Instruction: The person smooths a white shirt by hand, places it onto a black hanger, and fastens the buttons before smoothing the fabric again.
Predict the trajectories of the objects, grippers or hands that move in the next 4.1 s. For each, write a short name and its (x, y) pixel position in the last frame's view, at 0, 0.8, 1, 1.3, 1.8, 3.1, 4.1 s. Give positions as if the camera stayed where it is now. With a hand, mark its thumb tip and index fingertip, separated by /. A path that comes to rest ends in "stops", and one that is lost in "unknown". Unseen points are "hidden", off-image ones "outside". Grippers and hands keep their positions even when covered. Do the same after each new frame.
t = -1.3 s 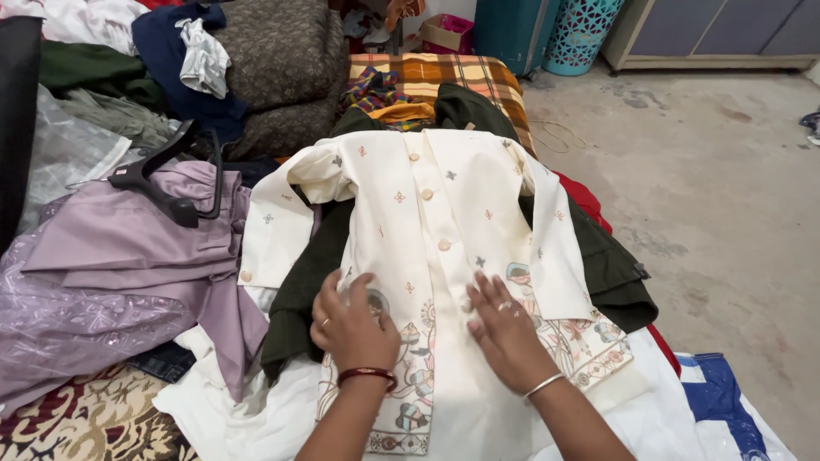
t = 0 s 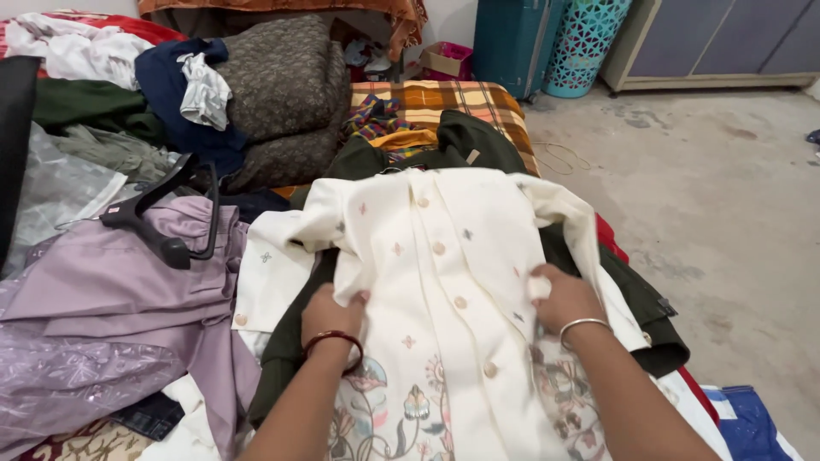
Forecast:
left hand: (366, 293)/(337, 292) (299, 206)/(284, 203) (316, 227)/(311, 251) (353, 255)/(320, 261) (429, 296)/(417, 256) (415, 305)/(405, 271) (408, 300)/(395, 255)
right hand: (534, 304)/(535, 275) (519, 258)/(505, 228) (509, 252)/(518, 217) (451, 267)/(450, 238) (459, 271)/(456, 242) (492, 259)/(498, 222) (409, 276)/(412, 234)

